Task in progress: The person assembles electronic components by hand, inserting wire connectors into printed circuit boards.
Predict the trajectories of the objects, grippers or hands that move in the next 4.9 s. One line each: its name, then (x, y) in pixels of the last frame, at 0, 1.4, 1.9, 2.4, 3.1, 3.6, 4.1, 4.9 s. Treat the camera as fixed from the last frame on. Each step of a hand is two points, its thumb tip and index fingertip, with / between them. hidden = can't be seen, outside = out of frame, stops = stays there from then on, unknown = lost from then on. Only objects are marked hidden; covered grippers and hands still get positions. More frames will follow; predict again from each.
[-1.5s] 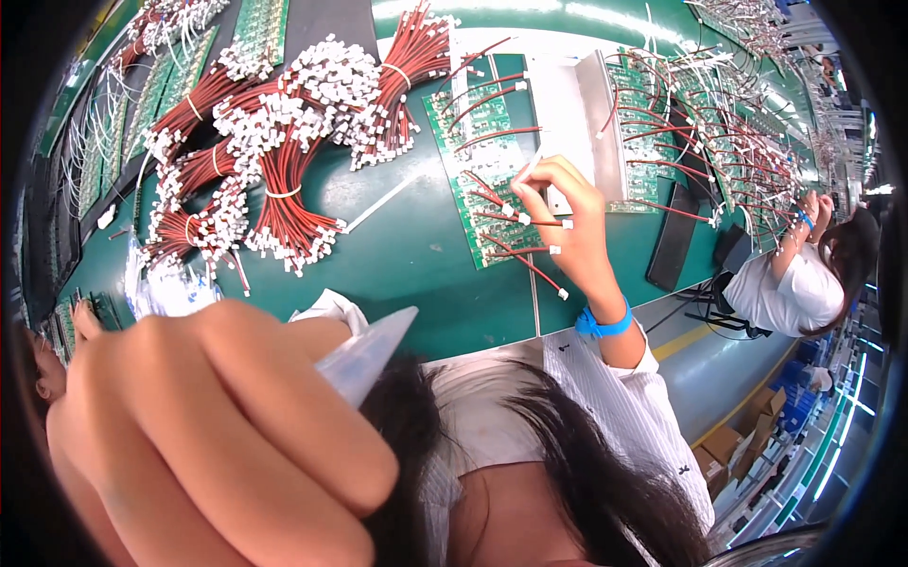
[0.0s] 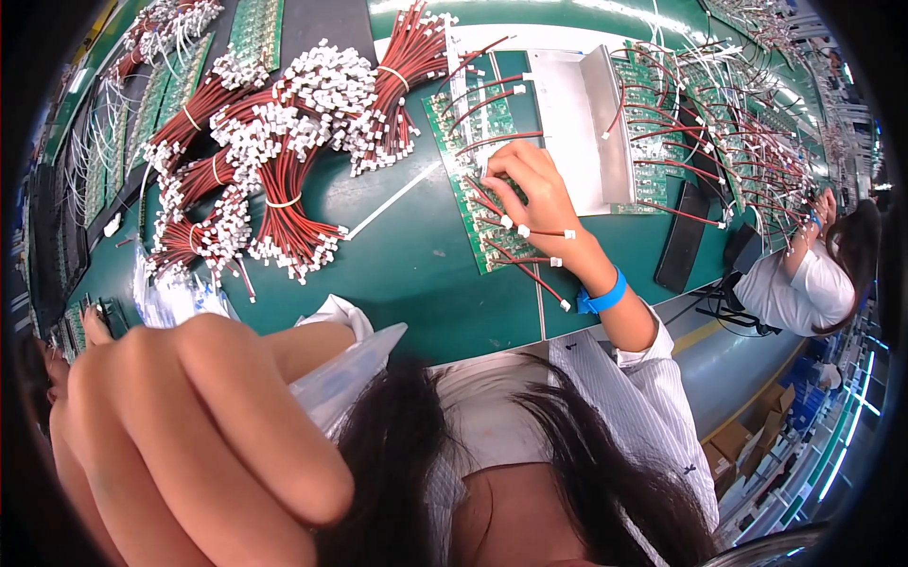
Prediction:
clear plastic bag of flat cables: (345, 378) (338, 378) (340, 377) (342, 376) (341, 375) (314, 344) (315, 307) (327, 287)
left hand: outside/(206, 536) (123, 517)/(143, 493) (109, 493)/(129, 479) (120, 497)/(141, 484) (119, 492)/(137, 486) unknown

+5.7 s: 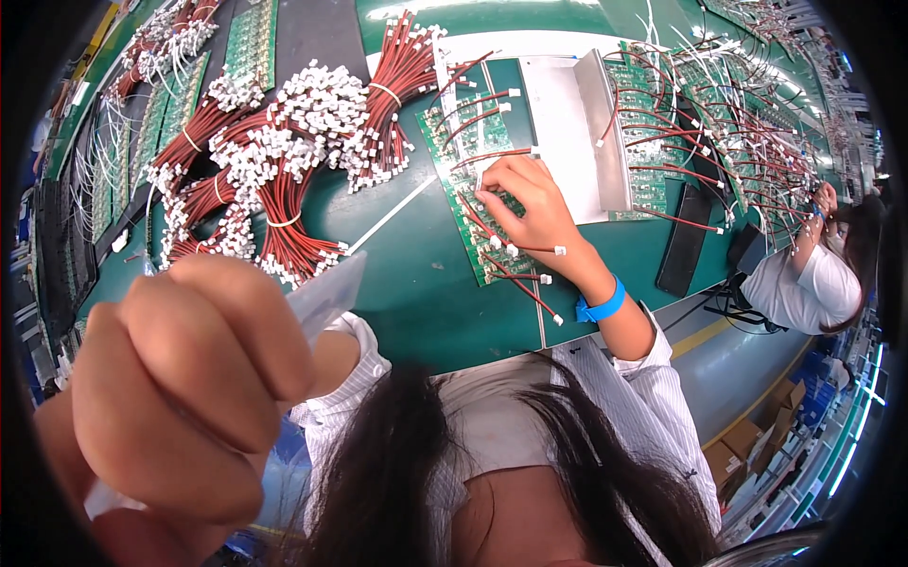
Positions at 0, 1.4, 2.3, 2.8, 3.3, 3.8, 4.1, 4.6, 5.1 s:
clear plastic bag of flat cables: (318, 303) (303, 314) (311, 315) (315, 326) (313, 341) hidden hidden (98, 454) (255, 171)
left hand: (149, 547)/(153, 482) (108, 447)/(59, 357) (88, 426)/(57, 262) (99, 440)/(64, 334) (129, 493)/(105, 440) (102, 375)/(121, 315) (149, 447)/(238, 432) (165, 356)/(287, 276) (395, 127)/(496, 75)
right hand: (483, 198)/(489, 191) (485, 198)/(489, 194) (485, 198)/(487, 193) (481, 200)/(479, 191) (479, 198)/(482, 192) (477, 197)/(479, 192) (477, 197)/(480, 191) (479, 192)/(481, 189) (544, 168)/(542, 143)

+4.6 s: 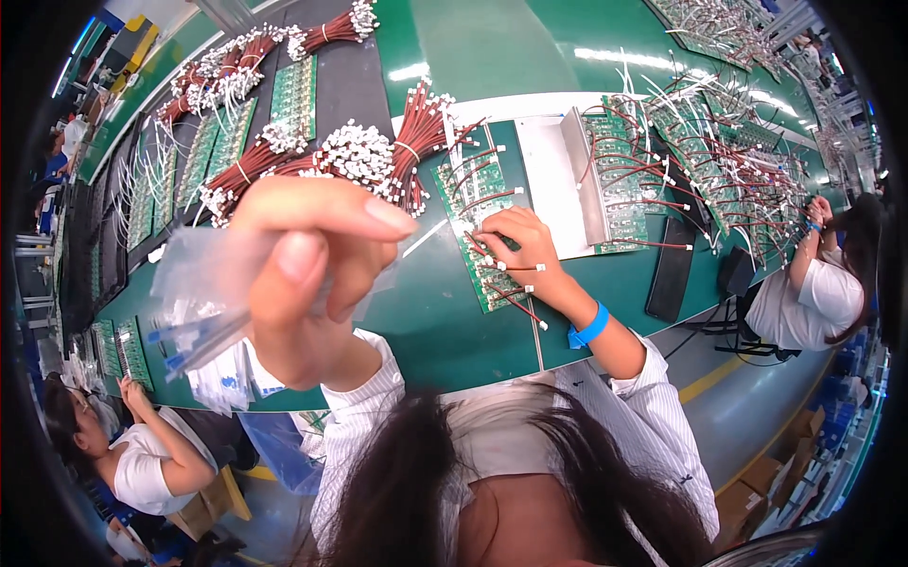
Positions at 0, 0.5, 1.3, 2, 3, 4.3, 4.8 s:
clear plastic bag of flat cables: (206, 298) (335, 187) (435, 180) (463, 176) (472, 160) (254, 163) (253, 166)
left hand: (289, 248)/(364, 217) (412, 167)/(466, 140) (462, 183)/(485, 150) (472, 191)/(493, 149) (483, 166)/(486, 124) (255, 133)/(275, 97) (257, 126)/(275, 88)
right hand: (483, 237)/(484, 235) (531, 211)/(528, 191) (479, 181)/(483, 155) (496, 187)/(495, 163) (510, 154)/(517, 131) (578, 228)/(574, 221) (500, 251)/(502, 246)

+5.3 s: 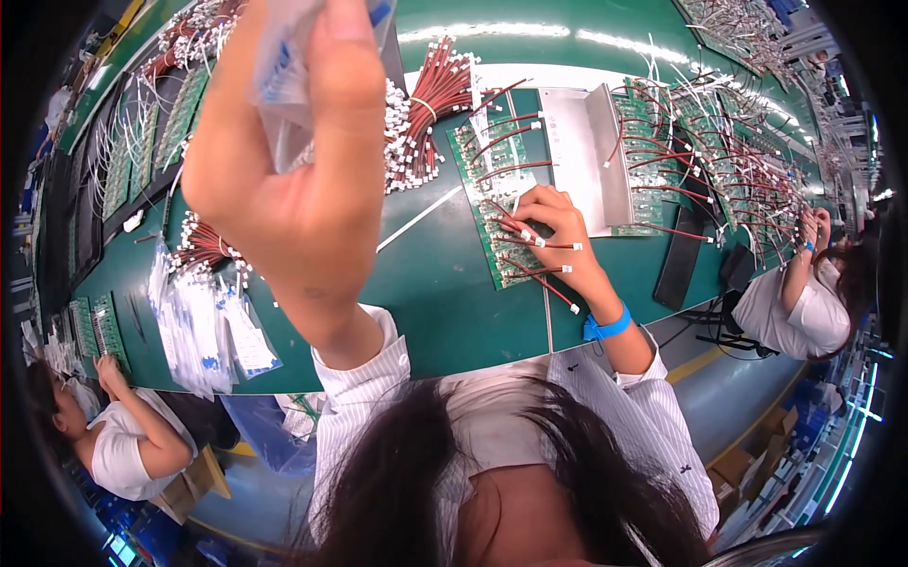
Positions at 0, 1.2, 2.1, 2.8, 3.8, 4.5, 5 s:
clear plastic bag of flat cables: (291, 71) (276, 89) (533, 137) (570, 178) (483, 162) (507, 168) (556, 180)
left hand: (317, 7)/outside (299, 46)/(323, 18) (558, 140)/(576, 118) (559, 208)/(585, 141) (493, 167)/(484, 141) (505, 153)/(501, 134) (531, 168)/(529, 168)
right hand: (511, 228)/(512, 224) (485, 232)/(488, 226) (651, 181)/(654, 156) (618, 199)/(613, 175) (550, 207)/(563, 190) (561, 189)/(558, 173) (593, 189)/(611, 170)

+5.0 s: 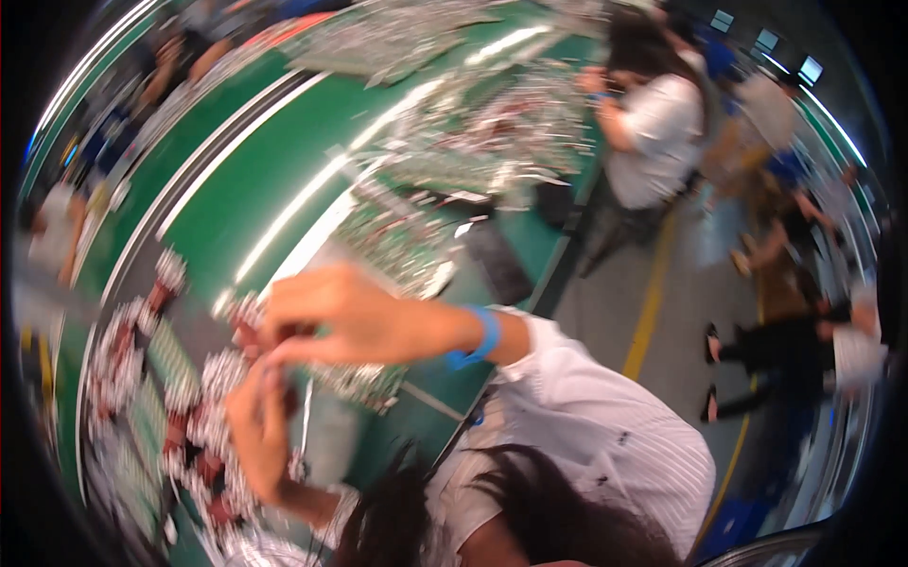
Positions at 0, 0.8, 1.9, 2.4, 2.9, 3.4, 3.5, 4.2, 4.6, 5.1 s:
clear plastic bag of flat cables: (272, 386) (262, 378) (265, 368) (261, 359) (261, 360) (219, 383) (220, 381) (222, 374) (225, 371) (241, 377)
white flat ribbon cable: hidden hidden (274, 341) (262, 332) (297, 309) (373, 311) (371, 322) (357, 358) (360, 360) hidden
left hand: (265, 389)/(278, 379) (257, 373)/(271, 356) (267, 367)/(262, 346) (266, 367)/(256, 345) (263, 369)/(256, 345) (209, 380)/(217, 353) (211, 378)/(220, 352) (215, 376)/(222, 349) (218, 373)/(224, 351) (232, 373)/(239, 346)
right hand: (271, 383)/(269, 365) (252, 295)/(270, 335) (288, 344)/(283, 341) (289, 325)/(271, 321) (315, 297)/(301, 294) (372, 353)/(365, 351) (374, 362)/(365, 360) (378, 384)/(368, 384) (382, 383)/(366, 388) (372, 347)/(352, 342)

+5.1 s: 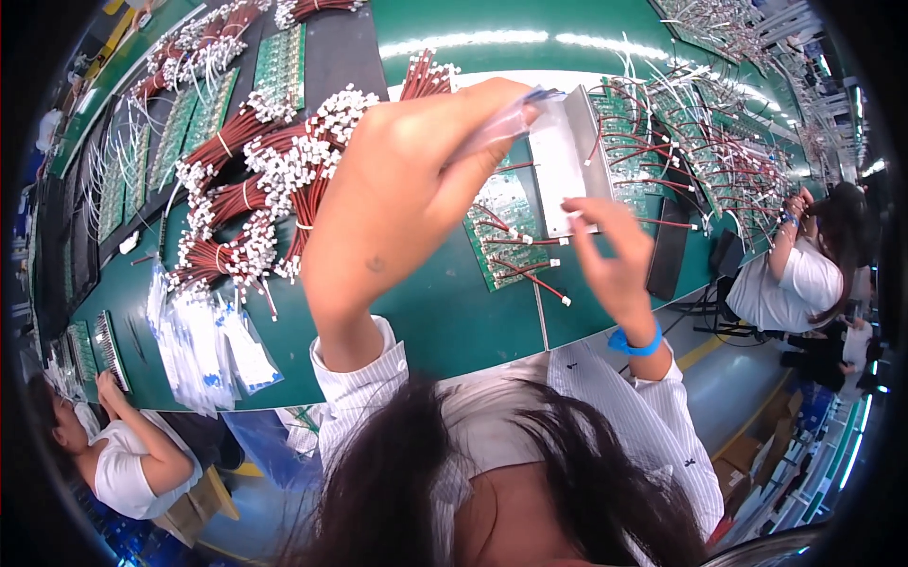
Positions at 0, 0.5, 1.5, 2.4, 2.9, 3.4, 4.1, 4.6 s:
clear plastic bag of flat cables: (499, 128) (529, 173) (493, 151) (517, 150) (497, 139) (391, 86) (403, 77) (410, 77)
white flat ribbon cable: hidden hidden hidden hidden (595, 131) (607, 137) (602, 162) (599, 174)
left hand: (511, 114)/(529, 98) (542, 174)/(557, 145) (501, 136)/(500, 131) (533, 150)/(530, 134) (510, 134)/(513, 120) (409, 70)/(418, 65) (426, 70)/(424, 56) (432, 62)/(434, 52)
right hand: (571, 224)/(569, 204) (577, 166)/(601, 145) (553, 166)/(576, 152) (685, 150)/(701, 124) (654, 160)/(660, 141) (610, 167)/(597, 166) (581, 226)/(568, 218) (553, 239)/(553, 230)

